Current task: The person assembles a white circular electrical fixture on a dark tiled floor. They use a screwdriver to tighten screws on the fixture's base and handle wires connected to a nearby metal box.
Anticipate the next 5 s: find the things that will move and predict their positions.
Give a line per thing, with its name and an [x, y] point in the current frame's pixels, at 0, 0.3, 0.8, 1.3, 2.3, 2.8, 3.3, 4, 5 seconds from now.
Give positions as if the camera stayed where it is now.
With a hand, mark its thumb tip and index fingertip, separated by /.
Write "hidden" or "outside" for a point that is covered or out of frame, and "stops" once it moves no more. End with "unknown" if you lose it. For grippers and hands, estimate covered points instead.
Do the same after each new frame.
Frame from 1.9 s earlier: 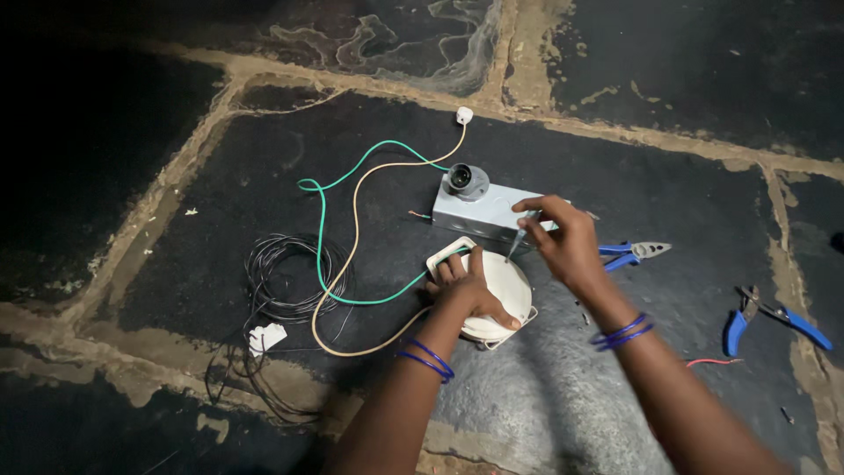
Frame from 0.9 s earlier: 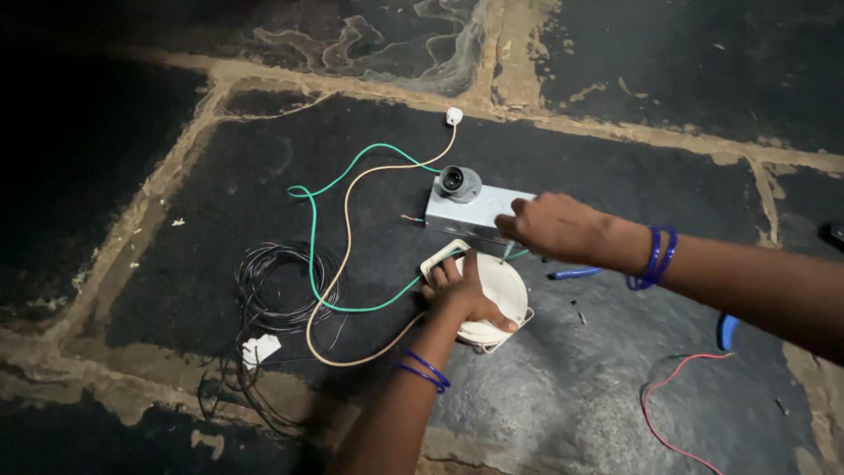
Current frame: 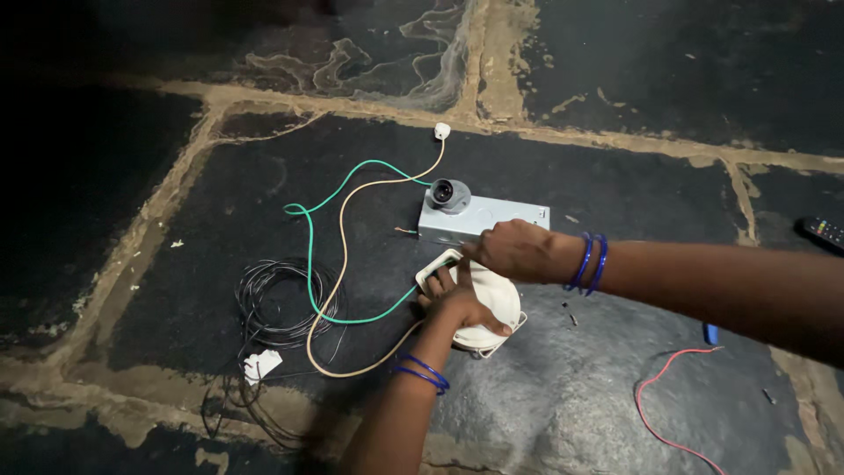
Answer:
translucent blue screwdriver: hidden hidden [503, 253] hidden hidden hidden hidden hidden [618, 328]
blue-handled wire stripper: [712, 332] [712, 332] [712, 332] [712, 332] [712, 332] [712, 332] [712, 332] [712, 332] [737, 298]
right hand: [493, 258]/[481, 249] [497, 247]/[500, 239] [510, 248]/[504, 242] [515, 247]/[508, 244] [506, 252]/[505, 238] [512, 254]/[508, 238] [510, 268]/[509, 250] [599, 283]/[611, 287] [700, 301]/[735, 277]

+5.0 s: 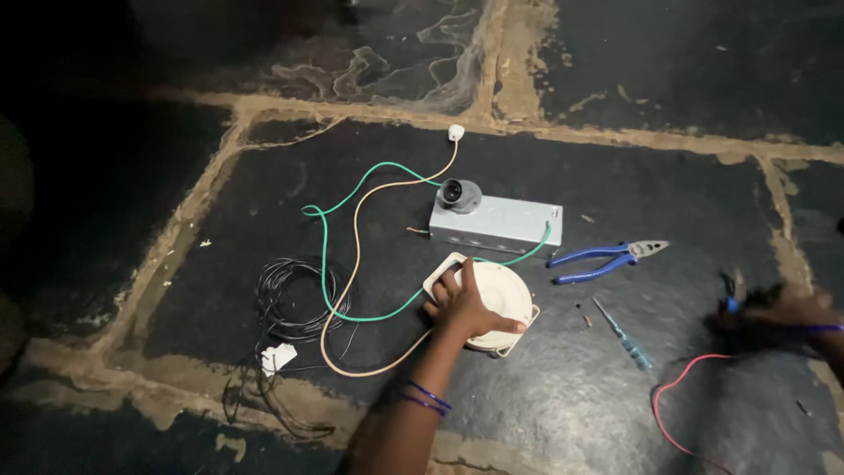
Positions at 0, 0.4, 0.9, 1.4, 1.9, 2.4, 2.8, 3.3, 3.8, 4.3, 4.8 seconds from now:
white round extension reel: [491, 305] [495, 304] [506, 309] [502, 303] [505, 301] [501, 297] [501, 291] [509, 288] [505, 289] [505, 299] [502, 299]
blue-handled wire stripper: [741, 298] [593, 253] [514, 198] [553, 271] [540, 282] [574, 301] [568, 335] [562, 358] stops
green wire: [324, 268] [324, 268] [335, 261] [339, 254] stops
left hand: [523, 334]/[468, 259] [525, 333]/[474, 259] [535, 338]/[485, 260] [531, 330]/[480, 252] [532, 334]/[483, 257] [528, 326]/[481, 250] [529, 316]/[478, 248] [515, 301]/[481, 246] [515, 300]/[475, 246] [516, 308]/[470, 267] [514, 308]/[467, 266]
right hand: [730, 305]/[770, 280] [589, 250]/[584, 247] [519, 199]/[512, 212] [571, 295]/[553, 251] [553, 293]/[545, 263] [578, 322]/[589, 291] [550, 391]/[546, 324] [498, 343]/[486, 326] [541, 327]/[531, 317] [541, 332]/[537, 327] [527, 347]/[519, 337]

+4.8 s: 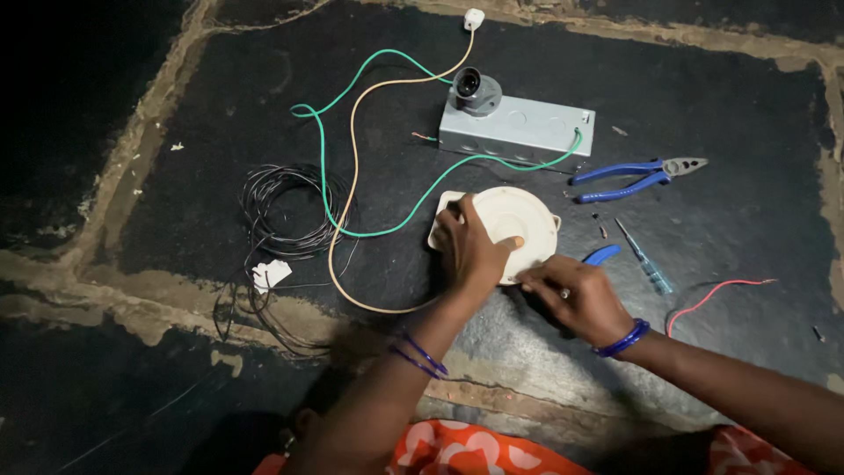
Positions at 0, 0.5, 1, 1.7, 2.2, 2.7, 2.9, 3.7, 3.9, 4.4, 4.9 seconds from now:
white round extension reel: [506, 234] [508, 212] [499, 205] stops
left hand: [519, 244]/[470, 197] [512, 223]/[461, 185] [506, 266]/[506, 173] [497, 246]/[496, 171] [503, 249]/[497, 175] [504, 246]/[500, 182] [503, 246]/[500, 183] [511, 244]/[499, 178] [510, 244]/[498, 180] [510, 244]/[500, 180] [500, 250]/[514, 193]
right hand: [532, 286]/[524, 276] [543, 248]/[543, 240] [556, 221]/[557, 217] [545, 222]/[544, 214] [554, 213]/[555, 209] [554, 222]/[548, 221] [552, 229]/[544, 227] [572, 220]/[566, 221] [571, 213]/[568, 214] [568, 212]/[564, 215] [564, 216]/[560, 214]

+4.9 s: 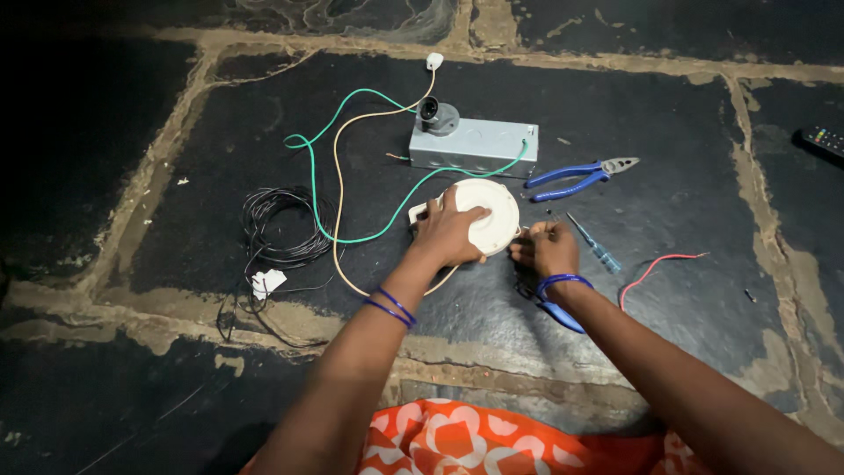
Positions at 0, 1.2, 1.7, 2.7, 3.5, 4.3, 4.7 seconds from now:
translucent blue screwdriver: [595, 244] [595, 244] [595, 244] hidden [594, 240] [521, 215] [521, 216]
right hand: [537, 230]/[533, 228] [501, 239]/[500, 233] [508, 246]/[498, 241] [554, 253]/[550, 236] [602, 257]/[612, 244] [539, 220]/[526, 211] [536, 222]/[522, 213]

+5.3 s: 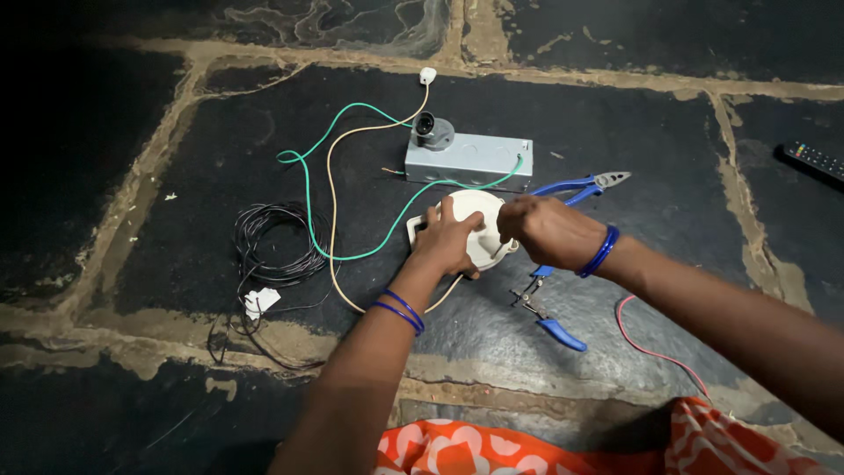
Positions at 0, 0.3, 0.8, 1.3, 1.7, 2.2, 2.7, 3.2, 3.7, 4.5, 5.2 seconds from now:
left hand: [471, 281]/[483, 225] [473, 280]/[483, 225] [475, 279]/[482, 222] [478, 275]/[482, 216] [486, 259]/[481, 234] [497, 256]/[492, 243] [492, 258]/[488, 242] [502, 254]/[493, 235] [506, 251]/[490, 233] [501, 247]/[497, 241] [504, 246]/[497, 235]
right hand: [525, 237]/[508, 235] [520, 240]/[501, 239] [514, 232]/[499, 217] [509, 239]/[506, 225] [502, 234]/[498, 224] [520, 234]/[512, 226] [509, 243]/[485, 242] [495, 251]/[511, 233] [492, 243]/[505, 230] stops

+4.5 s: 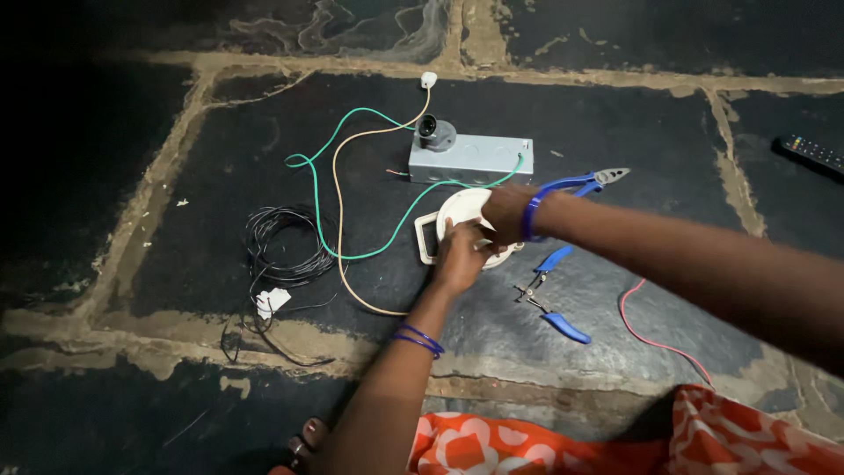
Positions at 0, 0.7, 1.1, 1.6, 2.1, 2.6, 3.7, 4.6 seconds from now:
right hand: [495, 243]/[501, 226] [496, 241]/[498, 228] [491, 253]/[494, 233] [506, 244]/[514, 237] [513, 237]/[510, 229] [494, 249]/[496, 234] stops

